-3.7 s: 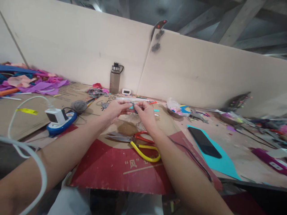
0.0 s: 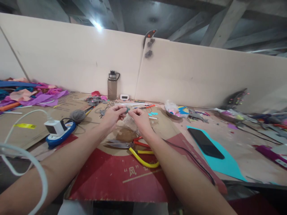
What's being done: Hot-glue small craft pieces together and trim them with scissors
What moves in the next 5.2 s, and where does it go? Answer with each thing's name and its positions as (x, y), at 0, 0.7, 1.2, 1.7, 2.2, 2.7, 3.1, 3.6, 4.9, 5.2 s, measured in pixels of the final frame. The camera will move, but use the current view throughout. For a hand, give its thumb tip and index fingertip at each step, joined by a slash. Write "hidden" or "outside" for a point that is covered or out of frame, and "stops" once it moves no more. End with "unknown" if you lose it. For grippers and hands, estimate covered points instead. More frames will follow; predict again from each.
small teal craft piece wrapped in gray yarn: (127, 110) (130, 111) (128, 113) (114, 105) (98, 99) (109, 101) (112, 104) (115, 103) stops
blue hot glue gun: (132, 117) (132, 117) (132, 117) (132, 117) (132, 117) (136, 114) (142, 100) (133, 99) (131, 103) (131, 103)
left hand: (128, 109)/(126, 109) (129, 111)/(128, 110) (128, 111)/(126, 114) (114, 102)/(112, 105) (99, 97)/(97, 99) (108, 98)/(108, 101) (111, 101)/(111, 105) (114, 102)/(113, 105) stops
right hand: (130, 111)/(131, 115) (131, 110)/(132, 112) (130, 113)/(130, 114) (129, 114)/(126, 116) (128, 122)/(127, 128) (142, 120)/(143, 122) (140, 110)/(143, 105) (134, 111)/(135, 103) (133, 114)/(133, 106) (134, 113)/(134, 107)

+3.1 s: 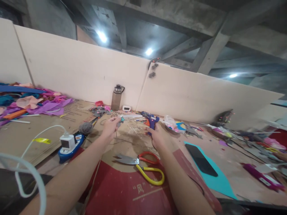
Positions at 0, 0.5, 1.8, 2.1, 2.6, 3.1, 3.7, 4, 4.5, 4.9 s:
blue hot glue gun: (150, 119) (143, 119) (142, 122) (142, 122) (139, 124) (144, 122) (141, 123) (142, 122) (147, 128) (155, 135)
left hand: (122, 117)/(120, 120) (124, 117)/(122, 120) (125, 117)/(124, 119) (125, 117)/(123, 119) (125, 117)/(124, 120) (124, 118)/(123, 121) (126, 118)/(124, 120) (124, 117)/(122, 120) (125, 117)/(124, 118) (127, 121)/(129, 120)
right hand: (147, 127)/(149, 121) (142, 128)/(143, 120) (141, 130)/(141, 122) (142, 129)/(141, 123) (142, 131)/(139, 123) (143, 128)/(142, 123) (142, 130)/(140, 126) (142, 129)/(141, 125) (149, 132)/(151, 133) (130, 123)/(134, 119)

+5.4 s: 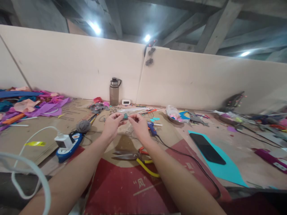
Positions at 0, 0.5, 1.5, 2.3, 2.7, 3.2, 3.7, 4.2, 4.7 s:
left hand: (125, 115)/(123, 116) (127, 116)/(125, 117) (130, 119)/(130, 119) (131, 120)/(131, 120) (129, 118)/(130, 120) (130, 119)/(130, 120) (129, 121)/(128, 121) (129, 120)/(129, 120) (127, 117)/(123, 117)

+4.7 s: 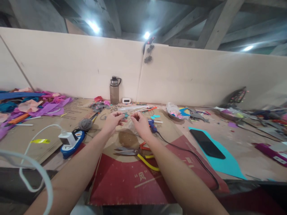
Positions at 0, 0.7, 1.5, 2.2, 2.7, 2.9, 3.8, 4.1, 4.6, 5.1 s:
small teal craft piece wrapped in gray yarn: (126, 115) (128, 116) (129, 120) (129, 117) (125, 115) (124, 115) (118, 111) stops
blue hot glue gun: (152, 125) (152, 125) (152, 125) (152, 125) (152, 125) (152, 125) (144, 112) (142, 108) (134, 111) (133, 112)
left hand: (127, 115)/(124, 115) (129, 117)/(126, 117) (130, 118)/(131, 120) (129, 119)/(128, 115) (128, 117)/(124, 116) (127, 116)/(123, 115) (120, 111)/(116, 113) stops

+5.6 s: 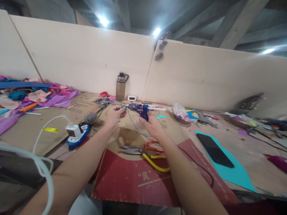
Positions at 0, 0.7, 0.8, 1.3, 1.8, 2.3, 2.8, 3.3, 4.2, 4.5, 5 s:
small teal craft piece wrapped in gray yarn: (124, 108) (124, 108) (125, 108) (125, 108) (125, 108) (125, 107) (129, 109) (132, 111) (134, 113) (134, 113) (137, 115)
blue hot glue gun: (141, 109) (142, 109) (142, 109) (142, 110) (142, 109) (147, 107) (155, 119) (164, 123) stops
left hand: (127, 107)/(123, 109) (127, 107)/(124, 110) (127, 107)/(123, 109) (128, 107)/(123, 109) (128, 107)/(123, 110) (126, 108)/(124, 108) (131, 111)/(127, 111) (134, 111)/(130, 111) (137, 114)/(132, 112) (138, 115)/(133, 113) (140, 117)/(139, 116)
right hand: (140, 117)/(138, 113) (140, 117)/(139, 113) (140, 117)/(139, 113) (141, 117)/(139, 112) (141, 117)/(139, 112) (144, 113)/(144, 111) (157, 118)/(159, 119) (136, 117)/(139, 112) (141, 114)/(141, 112) (143, 114)/(142, 115) (142, 112)/(141, 118)

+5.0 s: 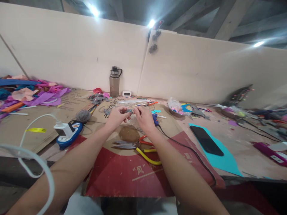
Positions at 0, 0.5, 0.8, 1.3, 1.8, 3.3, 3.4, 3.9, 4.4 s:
small teal craft piece wrapped in gray yarn: (130, 111) (128, 111) (129, 111) (132, 113) (134, 116) (132, 113) (132, 113) stops
left hand: (133, 113)/(132, 112) (131, 112)/(130, 111) (131, 113)/(130, 111) (135, 116)/(133, 114) (136, 118)/(136, 117) (134, 115)/(133, 116) (135, 115)/(134, 116) (135, 116)/(135, 116) (135, 117)/(136, 118)
right hand: (135, 108)/(134, 114) (135, 111)/(136, 106) (136, 109)/(136, 111) (135, 108)/(136, 115) (134, 108)/(136, 118) (135, 110)/(135, 111) (135, 109)/(135, 112) (134, 109)/(137, 118) (133, 109)/(136, 120)

